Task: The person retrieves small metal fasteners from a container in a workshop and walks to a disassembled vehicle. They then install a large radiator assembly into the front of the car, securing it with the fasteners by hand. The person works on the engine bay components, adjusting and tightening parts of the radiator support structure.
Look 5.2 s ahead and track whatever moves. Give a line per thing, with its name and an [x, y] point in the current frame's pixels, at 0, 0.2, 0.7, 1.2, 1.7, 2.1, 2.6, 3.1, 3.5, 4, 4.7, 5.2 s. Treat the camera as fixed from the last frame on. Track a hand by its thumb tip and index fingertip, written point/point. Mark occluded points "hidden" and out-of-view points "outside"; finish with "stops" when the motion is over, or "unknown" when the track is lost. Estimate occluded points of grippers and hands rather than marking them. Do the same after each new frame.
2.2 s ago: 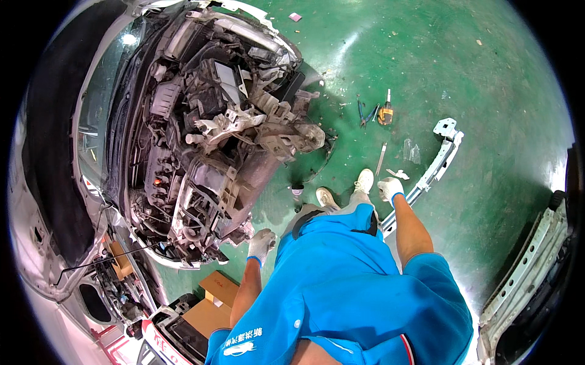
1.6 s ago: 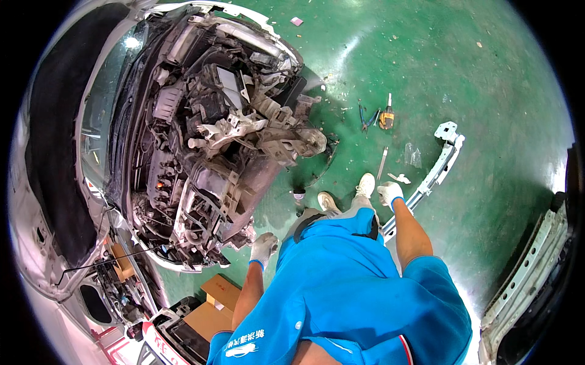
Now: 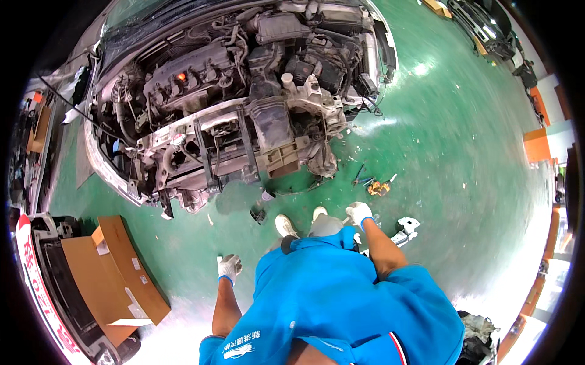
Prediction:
left hand: [236, 257]/[236, 254] [248, 269]/[246, 267] [265, 279]/[264, 277] [305, 295]/[306, 296] [266, 307]/[266, 304] [253, 319]/[254, 317] [222, 326]/[226, 324] [184, 314]/[188, 313] [145, 291]/[147, 291] [98, 232]/[100, 231] [96, 201]/[99, 203] [65, 146]/[67, 148]
right hand: [346, 210]/[347, 208] [336, 201]/[337, 199] [345, 207]/[345, 204] [320, 192]/[321, 193] [278, 205]/[280, 201] [230, 219]/[232, 213] [219, 222]/[224, 221] [225, 228]/[229, 227] [193, 235]/[198, 235] [151, 213]/[155, 215] [103, 131]/[104, 132] [104, 115]/[105, 113]

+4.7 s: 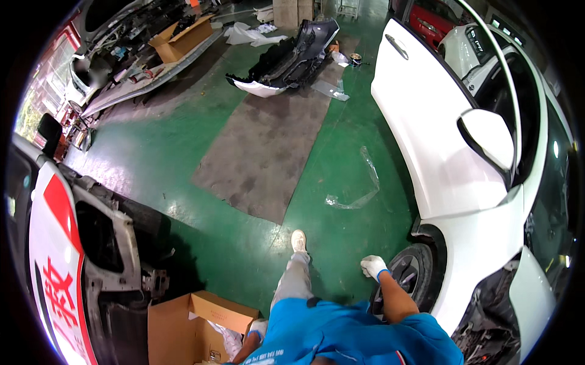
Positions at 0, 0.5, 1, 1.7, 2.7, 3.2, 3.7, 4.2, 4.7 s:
left hand: [272, 326]/[270, 324] [240, 162]/[237, 162] [285, 147]/[285, 151] [301, 51]/[299, 54] [331, 48]/[328, 52] [344, 55]/[341, 59] [345, 72]/[343, 74] [351, 74]/[349, 77] [354, 74]/[351, 77]
right hand: [362, 263]/[361, 263] [367, 225]/[370, 224] [356, 111]/[357, 115] [368, 82]/[369, 82] [375, 47]/[375, 49] [363, 52]/[362, 54] [349, 67]/[349, 68] stops

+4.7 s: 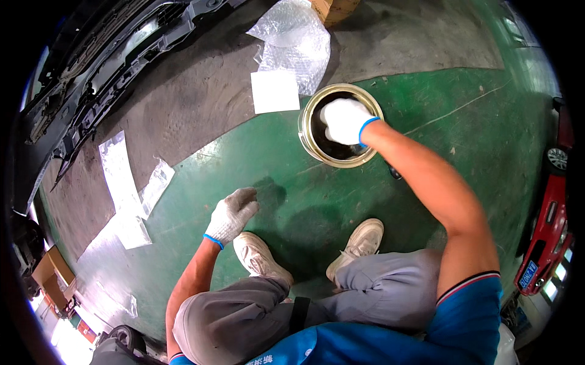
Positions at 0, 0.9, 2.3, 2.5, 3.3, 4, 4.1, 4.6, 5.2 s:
small metal bolt: hidden hidden hidden hidden hidden [282, 153] [279, 159] [263, 183] [267, 190]
left hand: [254, 205]/[250, 192] [258, 208]/[256, 198] [258, 210]/[256, 199] [257, 212]/[255, 201] [259, 211]/[256, 201] [290, 161]/[296, 130] [280, 156]/[289, 136] [250, 178]/[274, 159] [258, 181]/[270, 169]
right hand: [332, 128]/[333, 123] [322, 136]/[322, 135] [328, 121]/[330, 121] [325, 121]/[327, 120] [311, 131]/[311, 129] [298, 159]/[299, 153] [305, 128]/[309, 128] [350, 143]/[350, 141] [366, 100]/[357, 94]

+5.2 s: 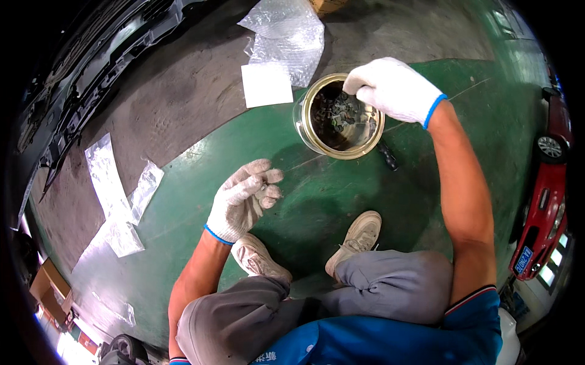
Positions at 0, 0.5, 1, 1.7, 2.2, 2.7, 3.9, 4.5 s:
small metal bolt: hidden hidden hidden hidden [334, 126] [348, 141] hidden hidden
left hand: [254, 178]/[266, 164] [258, 185]/[266, 177] [259, 187]/[267, 178] [259, 185]/[266, 177] [264, 180]/[272, 173] [278, 163]/[295, 150] [276, 188]/[283, 189] [279, 187]/[286, 186]
right hand: [365, 91]/[355, 84] [338, 114]/[337, 114] [330, 112]/[330, 110] [323, 119]/[322, 116] [338, 134]/[333, 126] [355, 152]/[342, 138] [326, 104]/[327, 105] [324, 101]/[325, 99]

